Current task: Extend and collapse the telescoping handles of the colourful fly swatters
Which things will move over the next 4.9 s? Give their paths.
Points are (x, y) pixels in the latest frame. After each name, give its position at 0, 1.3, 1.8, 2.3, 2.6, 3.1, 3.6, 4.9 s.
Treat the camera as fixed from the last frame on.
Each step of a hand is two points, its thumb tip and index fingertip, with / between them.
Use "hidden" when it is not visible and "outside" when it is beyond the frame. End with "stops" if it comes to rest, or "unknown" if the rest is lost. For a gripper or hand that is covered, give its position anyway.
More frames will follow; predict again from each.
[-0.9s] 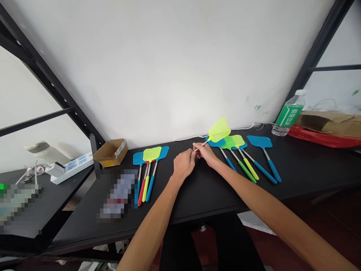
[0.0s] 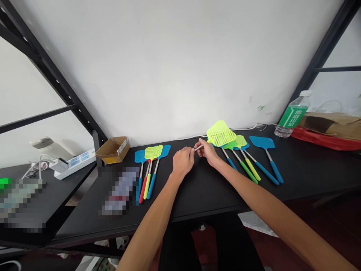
left hand: (193, 150)/(194, 155) (193, 150)/(194, 154) (196, 151)/(195, 152) (194, 149)/(193, 150) (194, 149)/(192, 150) (196, 150)/(194, 148) (200, 155)/(200, 153) (200, 157)/(199, 161)
right hand: (199, 139)/(196, 148) (202, 136)/(196, 146) (199, 138)/(195, 147) (197, 139)/(193, 146) (195, 140)/(193, 147) (196, 140)/(195, 148) (203, 135)/(202, 143) (197, 146)/(197, 150)

